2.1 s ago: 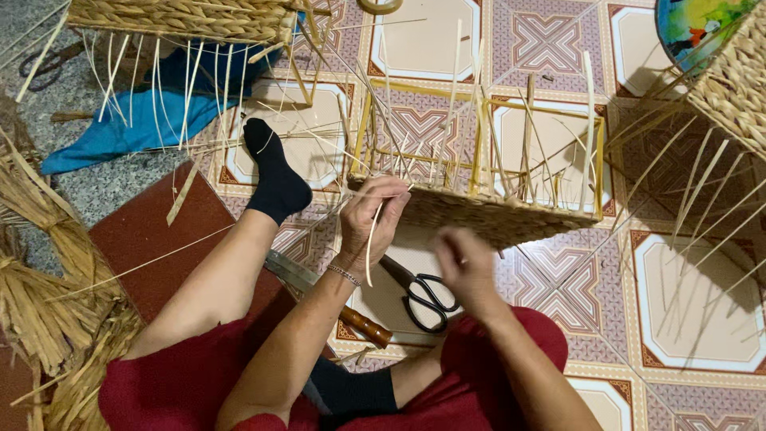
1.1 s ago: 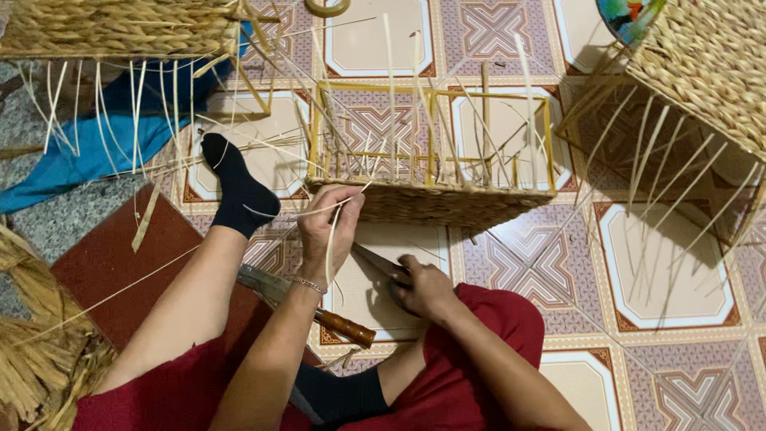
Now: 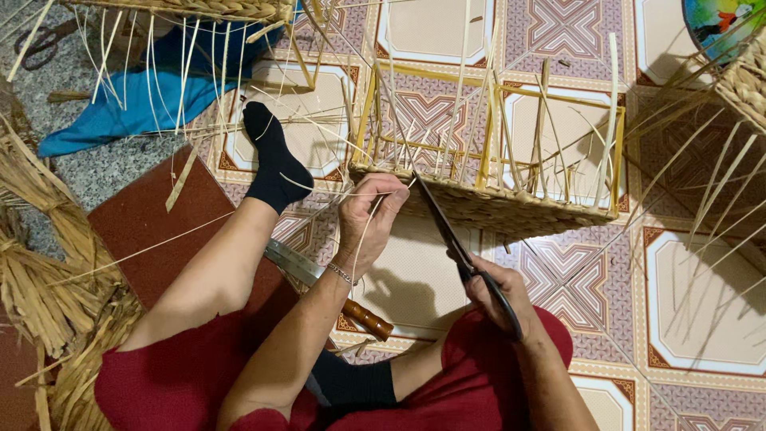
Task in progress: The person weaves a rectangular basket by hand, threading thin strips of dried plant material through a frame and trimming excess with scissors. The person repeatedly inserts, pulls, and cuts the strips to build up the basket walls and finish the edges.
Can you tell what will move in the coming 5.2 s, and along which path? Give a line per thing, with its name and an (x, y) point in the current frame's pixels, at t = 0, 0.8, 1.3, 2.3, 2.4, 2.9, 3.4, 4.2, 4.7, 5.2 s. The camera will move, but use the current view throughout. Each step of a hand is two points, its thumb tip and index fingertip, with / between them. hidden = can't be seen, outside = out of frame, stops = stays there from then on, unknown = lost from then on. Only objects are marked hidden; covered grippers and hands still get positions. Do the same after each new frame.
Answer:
black-handled scissors: (464, 261) (469, 257) (467, 257) (424, 267) (417, 273) (419, 287) stops
bunch of thin pale strips: (372, 208) (373, 208) (370, 211) (353, 208) (383, 215) (430, 163) (425, 165) (420, 102) (443, 93) (466, 109)
left hand: (405, 192)/(402, 190) (402, 192)/(400, 190) (403, 193)/(403, 192) (389, 195)/(396, 188) (420, 203)/(427, 194) (466, 157)/(468, 166) (459, 156)/(473, 144) (503, 86)/(509, 58) (512, 88)/(528, 76) (514, 93)/(526, 73)
right hand: (469, 276)/(456, 256) (472, 277)/(467, 251) (471, 278)/(463, 263) (427, 290)/(435, 256) (420, 286)/(420, 254) (426, 267)/(430, 261) (489, 147)/(494, 119) (503, 103)/(503, 88) (531, 88)/(523, 84) (538, 75)/(532, 83)

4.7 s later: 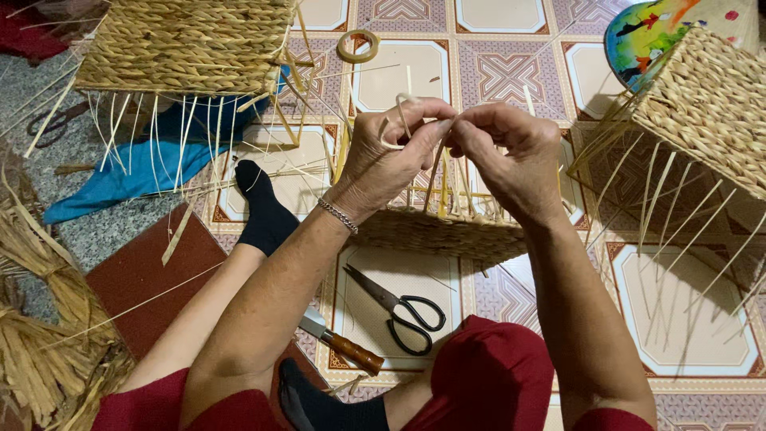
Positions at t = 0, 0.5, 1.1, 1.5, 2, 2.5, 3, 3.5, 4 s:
black-handled scissors: (399, 310) (399, 310) (399, 310) (399, 310) (399, 310) (399, 310) (399, 310) (388, 299) (451, 315)
bunch of thin pale strips: (393, 134) (412, 144) (390, 137) (398, 134) (285, 151) (384, 196) (378, 214) (373, 215) (368, 216)
left hand: (446, 126)/(456, 116) (447, 130)/(453, 115) (449, 133)/(447, 126) (443, 134)/(445, 130) (347, 128)/(347, 123) (419, 205)/(420, 192) (408, 202)/(411, 207) (404, 204)/(405, 203) (404, 204)/(404, 205)
right hand: (460, 125)/(455, 123) (463, 115)/(461, 121) (466, 120)/(463, 128) (460, 121)/(457, 128) (541, 126)/(536, 132) (522, 131)/(517, 136) (418, 293)/(420, 291) (398, 315)/(406, 296) (474, 328)/(439, 310)

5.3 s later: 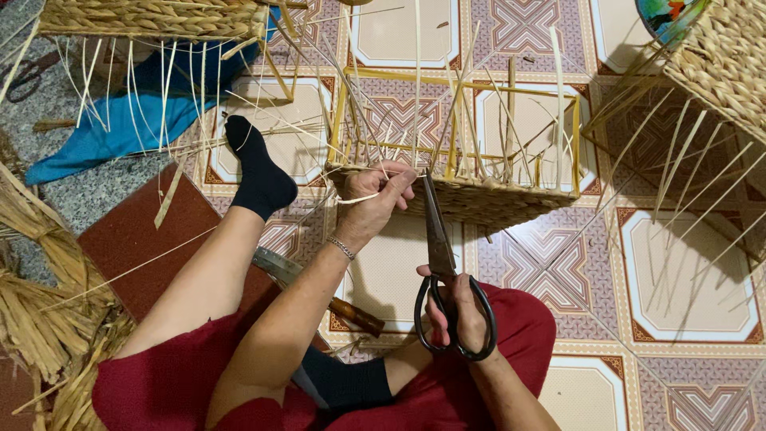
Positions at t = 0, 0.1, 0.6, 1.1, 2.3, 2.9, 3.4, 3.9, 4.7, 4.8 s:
black-handled scissors: (444, 275) (443, 276) (424, 293) (402, 258) (418, 255) stops
bunch of thin pale strips: (373, 189) (372, 190) (312, 211) (335, 270) (360, 246) (420, 237) (564, 249) (585, 253) (634, 280) (634, 280)
left hand: (411, 176)/(415, 177) (412, 175)/(415, 176) (339, 211)/(349, 210) (343, 277)/(342, 284) (382, 264)/(384, 260) (405, 266)/(409, 262) (432, 272)/(432, 236) (423, 234)/(428, 219) (459, 202)/(469, 186) (460, 198)/(470, 181)
right hand: (468, 272)/(421, 267) (467, 272)/(421, 268) (420, 304)/(419, 275) (410, 278)/(414, 248) (395, 282)/(394, 278) (412, 259)/(412, 245) (547, 257)/(536, 257) (595, 268)/(595, 270) (572, 201)/(576, 194) (541, 193)/(550, 182)

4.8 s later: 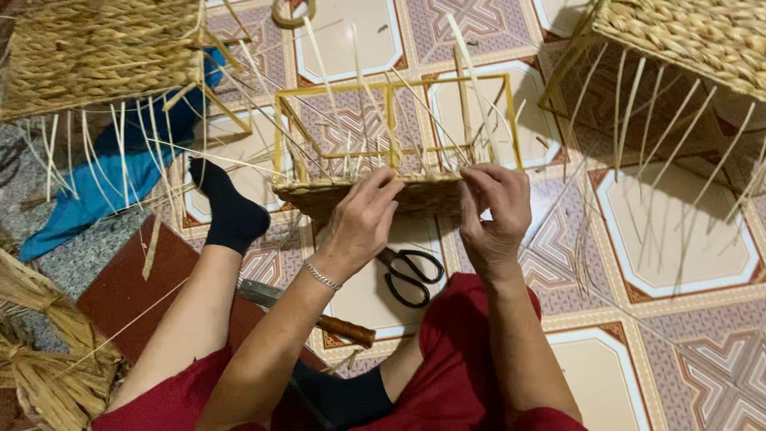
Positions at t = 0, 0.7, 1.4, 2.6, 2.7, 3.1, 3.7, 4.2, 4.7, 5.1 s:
thin dried plant strip: hidden (413, 136) (402, 111) (427, 121) (424, 120) (424, 127) (436, 118) (475, 153) (479, 179) (425, 179)
left hand: (393, 204)/(398, 185) (414, 163)/(409, 161) (424, 162)/(420, 149) (416, 110)/(397, 72) (422, 106)/(420, 74) (430, 106)/(428, 86) (432, 104)/(424, 102) (327, 86)/(333, 88) (415, 179)/(415, 164) (424, 175)/(426, 179)
right hand: (468, 184)/(471, 172) (476, 156)/(479, 153) (473, 157)/(475, 154) (440, 86)/(439, 78) (439, 90)/(438, 83) (446, 86)/(441, 90) (450, 86)/(445, 97) (553, 103)/(541, 114) (561, 161)/(552, 166) (505, 206)/(493, 202)

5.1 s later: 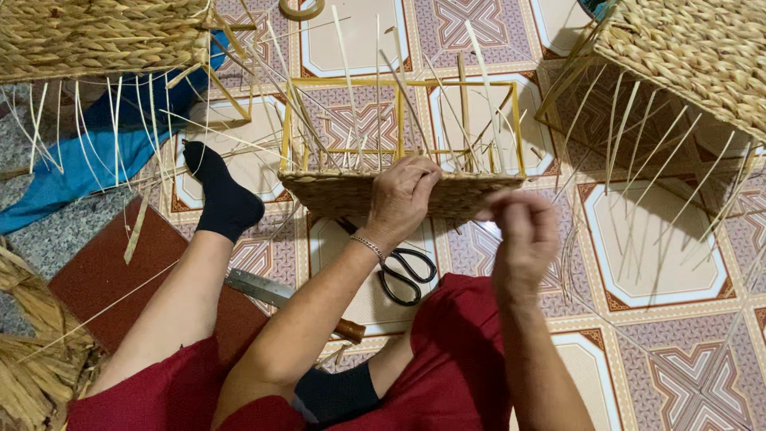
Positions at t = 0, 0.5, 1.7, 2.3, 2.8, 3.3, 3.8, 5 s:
black-handled scissors: (395, 266) (380, 276) (473, 270) (472, 261) (472, 261) (474, 257) (472, 248) (466, 307)
thin dried plant strip: (433, 177) (395, 197) (390, 186) (387, 185) (387, 177) (387, 178) (383, 180) (395, 240)
left hand: (433, 174)/(435, 177) (420, 180)/(421, 171) (420, 187)/(419, 186) (418, 185)/(420, 185) (417, 181)/(415, 182) (416, 180)/(416, 183) (420, 187)/(418, 189) (389, 253)/(385, 261)
right hand: (513, 207)/(502, 202) (391, 274)/(391, 258) (494, 279)/(454, 268) (477, 273)/(460, 262) (478, 279)/(459, 271) (477, 267)/(471, 278) (483, 256)/(484, 280) (457, 318)/(457, 298)

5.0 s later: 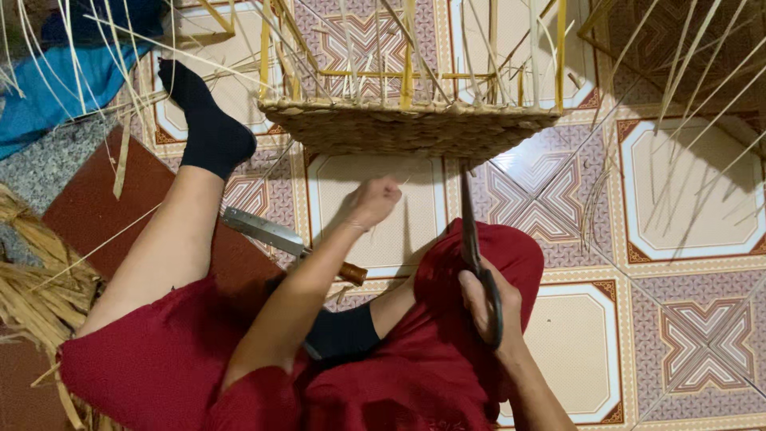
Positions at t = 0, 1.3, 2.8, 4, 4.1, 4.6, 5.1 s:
black-handled scissors: (473, 261) (377, 216) stops
thin dried plant strip: (401, 182) (343, 201) (600, 188) hidden hidden hidden hidden
long pale plant strip: hidden hidden outside outside outside (599, 9) (659, 52)
left hand: (394, 195)/(389, 204) (356, 203)/(371, 202) outside outside outside outside outside
right hand: (462, 275)/(465, 253) (389, 236)/(388, 229) (591, 225)/(609, 220) outside outside outside outside

